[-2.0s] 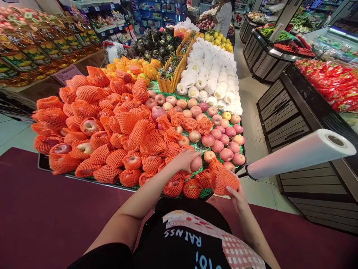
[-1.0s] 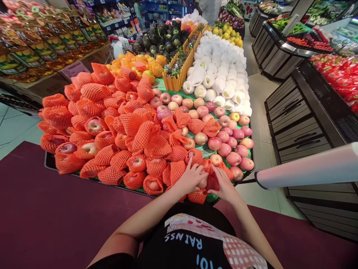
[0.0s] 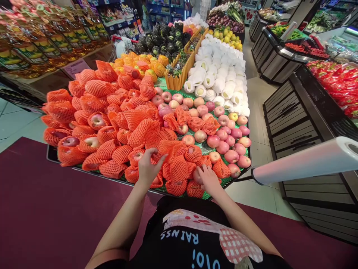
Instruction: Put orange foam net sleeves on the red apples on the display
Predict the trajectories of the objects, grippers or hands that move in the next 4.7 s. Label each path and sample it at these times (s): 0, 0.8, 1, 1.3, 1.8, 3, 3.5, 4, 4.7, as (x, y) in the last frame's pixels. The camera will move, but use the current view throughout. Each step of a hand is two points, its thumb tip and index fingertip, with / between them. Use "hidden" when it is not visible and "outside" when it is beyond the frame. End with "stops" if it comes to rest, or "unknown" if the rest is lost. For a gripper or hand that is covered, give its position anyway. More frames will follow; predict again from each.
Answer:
pinkish red apple: (199, 176) (199, 176) (199, 176) (199, 176) (199, 176) (212, 179) (236, 185) (230, 182) (228, 178)
orange foam net sleeve: (168, 150) (193, 223) (186, 223) (178, 219) (175, 210) (211, 179) (234, 183) (229, 181) (227, 177)
left hand: (165, 153)/(159, 152) (190, 205)/(185, 202) (179, 217)/(176, 215) (170, 209)/(171, 212) (169, 209)/(171, 212) (203, 172)/(204, 170) (229, 177)/(232, 177) (223, 176)/(227, 179) (215, 169)/(222, 173)
right hand: (198, 184)/(194, 167) (204, 212)/(209, 212) (202, 204)/(205, 209) (188, 209)/(187, 210) (186, 198)/(186, 196) (219, 169)/(212, 168) (246, 174)/(239, 176) (235, 165)/(229, 169) (245, 178)/(237, 163)

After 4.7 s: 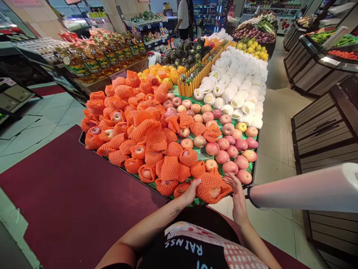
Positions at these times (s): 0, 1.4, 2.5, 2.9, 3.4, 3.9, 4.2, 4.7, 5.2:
pinkish red apple: (213, 188) (220, 195) (199, 139) stops
orange foam net sleeve: (213, 187) (222, 196) (199, 139) stops
yellowish red apple: (200, 141) (202, 159) (189, 179) stops
orange foam net sleeve: hidden hidden hidden hidden hidden hidden hidden (128, 143) (156, 195)
left hand: (202, 176)/(211, 182) (205, 166)/(202, 152) (177, 194)/(177, 185) (167, 191)/(169, 183) (174, 174)/(177, 165) (169, 172)/(170, 155) (144, 138)/(134, 128) (133, 140)/(129, 135) (154, 197)/(161, 184)
right hand: (228, 191)/(226, 175) (228, 196)/(224, 192) (198, 143)/(192, 136) (198, 146)/(192, 131) (194, 165)/(193, 163) (191, 183)/(193, 173) (195, 197)/(199, 189) (189, 196)/(192, 189) (159, 192)/(163, 181)

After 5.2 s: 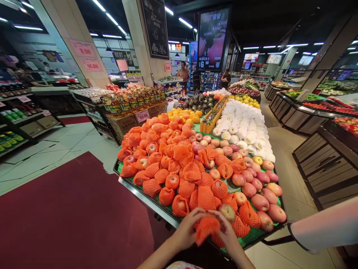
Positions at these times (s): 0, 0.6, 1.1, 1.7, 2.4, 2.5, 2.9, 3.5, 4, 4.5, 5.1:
yellowish red apple: (227, 213) (227, 213) (227, 213) (226, 216) (242, 230) (236, 229) (227, 229) (224, 228) (268, 258) (284, 258) (234, 181)
orange foam net sleeve: (207, 227) (216, 248) (232, 253) (225, 222) (243, 233) (236, 231) (227, 230) (223, 227) (270, 259) (287, 259) (234, 181)
red apple: (238, 179) (238, 179) (238, 179) (238, 179) (238, 179) (238, 179) (238, 179) (238, 179) (238, 179) (239, 179) (228, 208)
left hand: (206, 229)/(210, 215) (213, 244)/(212, 236) (226, 239)/(225, 238) (218, 211)/(217, 211) (235, 219)/(234, 219) (229, 215)/(232, 213) (219, 210)/(228, 213) (213, 209)/(222, 213) (254, 227)/(255, 224) (243, 180)/(244, 177) (235, 215)/(225, 201)
right hand: (212, 223)/(209, 212) (220, 239)/(219, 219) (236, 235)/(232, 238) (231, 206)/(228, 201) (254, 229)/(241, 215) (251, 226)/(240, 212) (236, 218)/(232, 217) (244, 232)/(239, 213) (282, 268)/(272, 252) (303, 263)/(286, 248) (232, 188)/(233, 175)

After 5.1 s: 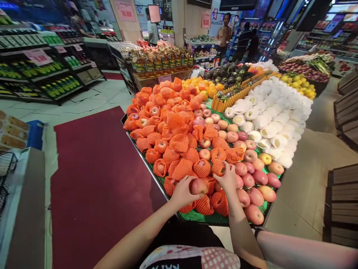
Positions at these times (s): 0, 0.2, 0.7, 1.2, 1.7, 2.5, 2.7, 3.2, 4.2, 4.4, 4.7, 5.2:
red apple: (198, 187) (195, 189) (196, 188) (196, 188) (196, 188) (198, 195) (196, 197) (192, 201) (191, 196) (194, 199) (195, 205) (212, 202)
orange foam net sleeve: (179, 143) (179, 143) (178, 144) (187, 206) (186, 221) (194, 199) (194, 200) (191, 203) (192, 197) (195, 199) (195, 205) (210, 201)
left hand: (202, 196)/(198, 180) (198, 192)/(194, 183) (182, 159)/(183, 159) (183, 198)/(184, 202) (185, 201)/(183, 203) (199, 186)/(197, 184) (198, 187)/(196, 181) (197, 189)/(201, 190) (189, 185)/(201, 193) (195, 181)/(199, 192) (196, 190)/(194, 196) (189, 162)/(189, 166)
right hand: (215, 173)/(221, 161) (213, 175)/(217, 162) (212, 176)/(221, 166) (200, 207)/(199, 198) (199, 215)/(195, 210) (204, 189)/(203, 188) (200, 193)/(202, 187) (203, 197)/(204, 193) (201, 177)/(199, 186) (209, 198)/(199, 191) (192, 211)/(197, 200) (217, 203)/(218, 198)

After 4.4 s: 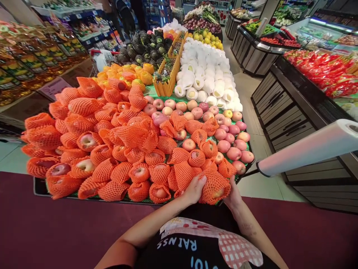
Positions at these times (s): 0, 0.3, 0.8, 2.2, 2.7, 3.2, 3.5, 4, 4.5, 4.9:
red apple: (214, 188) (217, 191) (225, 176) (209, 177) stops
orange foam net sleeve: (214, 187) (217, 191) (223, 176) (209, 177) stops
orange foam net sleeve: hidden hidden hidden (204, 193) (252, 195) (239, 227) (231, 227) (221, 226) (229, 227) (235, 247)
left hand: (206, 176)/(213, 178) (212, 180)/(212, 185) (188, 164)/(189, 167) (206, 196)/(206, 195) (153, 164)/(150, 159) (230, 230)/(227, 219) (221, 229)/(207, 233) (231, 262)/(214, 243) (223, 233)/(226, 213) (237, 247)/(234, 227)
right hand: (227, 177)/(212, 178) (222, 198)/(214, 186) (232, 174)/(226, 169) (206, 192)/(205, 185) (248, 198)/(256, 207) (242, 220)/(239, 213) (240, 218)/(240, 207) (226, 229)/(222, 208) (237, 228)/(232, 213) (246, 249)/(238, 226)

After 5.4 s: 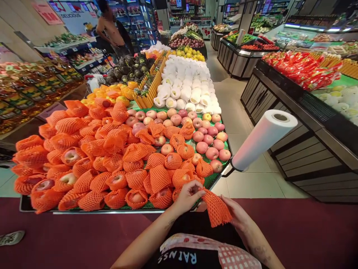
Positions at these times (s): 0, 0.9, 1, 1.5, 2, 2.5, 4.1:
orange foam net sleeve: (216, 208) (236, 181) (235, 180) (217, 179) (203, 198) (191, 209) (218, 175)
red apple: (216, 165) (217, 165) (217, 164) (205, 165) (191, 179) (180, 192) (216, 176)
left hand: (207, 191)/(202, 193) (218, 171)/(215, 160) (220, 170)/(214, 159) (212, 169)/(200, 163) (193, 182)/(188, 170) (179, 206)/(185, 181) unknown
right hand: (223, 196)/(214, 202) (238, 181)/(237, 178) (234, 181)/(235, 177) (215, 179)/(212, 178) (196, 196)/(197, 193) (185, 193)/(189, 193) (217, 188)/(213, 165)

